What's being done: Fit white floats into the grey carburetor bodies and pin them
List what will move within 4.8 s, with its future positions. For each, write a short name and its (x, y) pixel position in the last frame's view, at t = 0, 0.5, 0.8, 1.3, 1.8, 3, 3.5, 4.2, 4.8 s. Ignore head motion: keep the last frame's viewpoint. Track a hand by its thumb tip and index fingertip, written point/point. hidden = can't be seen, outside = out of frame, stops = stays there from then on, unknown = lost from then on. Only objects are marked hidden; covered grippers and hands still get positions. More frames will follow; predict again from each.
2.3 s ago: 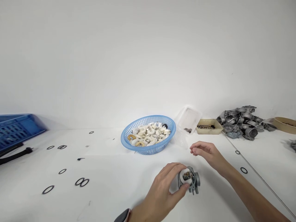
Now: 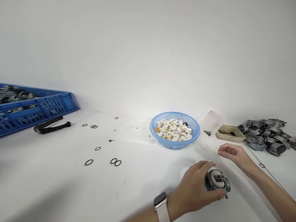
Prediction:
left hand: (225, 196)/(218, 168) (219, 183)/(221, 172) stops
right hand: (218, 150)/(218, 150) (221, 167)/(221, 169) (222, 169)/(222, 170) (222, 170)/(221, 170) (220, 167)/(219, 169) (221, 169)/(220, 170) (220, 169)/(219, 169) (219, 167)/(218, 173) (220, 168)/(219, 174)

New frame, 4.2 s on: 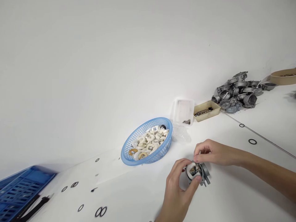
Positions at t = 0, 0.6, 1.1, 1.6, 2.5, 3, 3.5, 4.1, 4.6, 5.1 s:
right hand: (192, 160)/(196, 164) (193, 159)/(197, 164) (194, 161)/(197, 165) (197, 164)/(195, 165) (202, 177)/(197, 167) (202, 176)/(197, 167) (202, 175)/(198, 168) (202, 175)/(198, 167) (202, 177)/(198, 168) (202, 174)/(198, 168)

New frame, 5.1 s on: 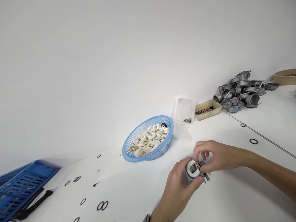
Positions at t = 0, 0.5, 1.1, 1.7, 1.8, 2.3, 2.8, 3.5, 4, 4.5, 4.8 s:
grey carburetor body: (196, 171) (196, 171) (196, 171) (196, 171) (196, 171) (196, 171) (223, 118) (251, 107) (226, 116) (228, 119) (227, 119)
white plastic float: (193, 168) (194, 168) (193, 168) (194, 168) (194, 168) (193, 167) (222, 116) hidden hidden hidden hidden
left hand: (199, 176)/(194, 158) (200, 177)/(195, 158) (201, 176)/(196, 159) (201, 176)/(197, 159) (201, 175)/(196, 158) (177, 164)/(179, 160) (186, 180)/(190, 175) (194, 190)/(199, 185) (195, 186)/(197, 181) (195, 187)/(200, 184) (195, 186)/(200, 183)
right hand: (202, 172)/(198, 166) (202, 172)/(198, 165) (202, 174)/(198, 164) (202, 173)/(198, 165) (204, 176)/(197, 164) (202, 187)/(184, 164) (221, 123)/(218, 111) (239, 111)/(247, 102) (219, 117)/(220, 116) (223, 121)/(224, 113) (223, 125)/(223, 114)

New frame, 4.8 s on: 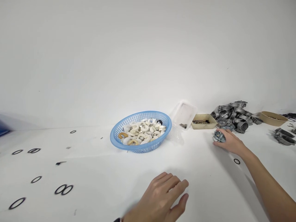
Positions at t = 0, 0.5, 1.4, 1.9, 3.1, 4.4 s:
grey carburetor body: (219, 137) (228, 138) (184, 188) (180, 181) (179, 181) hidden
white plastic float: hidden hidden (183, 188) (179, 179) (177, 179) hidden
left hand: (184, 190)/(189, 188) (183, 189)/(189, 186) (193, 203)/(186, 176) (185, 193)/(182, 178) (185, 192)/(175, 172) (179, 194)/(177, 177)
right hand: (214, 141)/(216, 131) (220, 133)/(223, 130) (179, 165)/(171, 176) (192, 185)/(182, 174) (189, 199)/(174, 171) unknown

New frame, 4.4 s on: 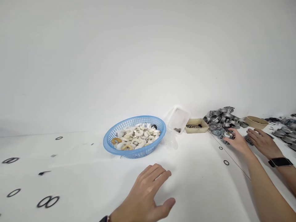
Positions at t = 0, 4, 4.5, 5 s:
grey carburetor body: hidden (66, 151) (158, 189) (159, 184)
left hand: (173, 194)/(171, 178) (71, 152)/(77, 140) (152, 204)/(168, 173) (164, 202)/(167, 168)

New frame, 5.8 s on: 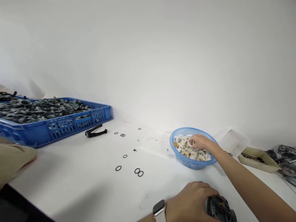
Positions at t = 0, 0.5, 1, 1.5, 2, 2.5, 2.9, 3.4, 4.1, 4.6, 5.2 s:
white plastic float: hidden (195, 146) (200, 143) (223, 201) (220, 204) stops
left hand: outside/(222, 204) outside/(221, 206) outside/(223, 204) outside/(218, 203) outside/(222, 199) outside/(222, 204) outside/(221, 206) outside/(223, 204) (223, 214)/(223, 202) stops
right hand: (189, 146)/(191, 144) (200, 149)/(192, 145) (202, 150)/(198, 144) (229, 211)/(240, 211) (236, 172)/(230, 162) (227, 153)/(229, 151) (224, 154)/(225, 151) (229, 157)/(230, 158) (228, 197)/(226, 197) (226, 193)/(222, 195) (235, 217)/(226, 200)

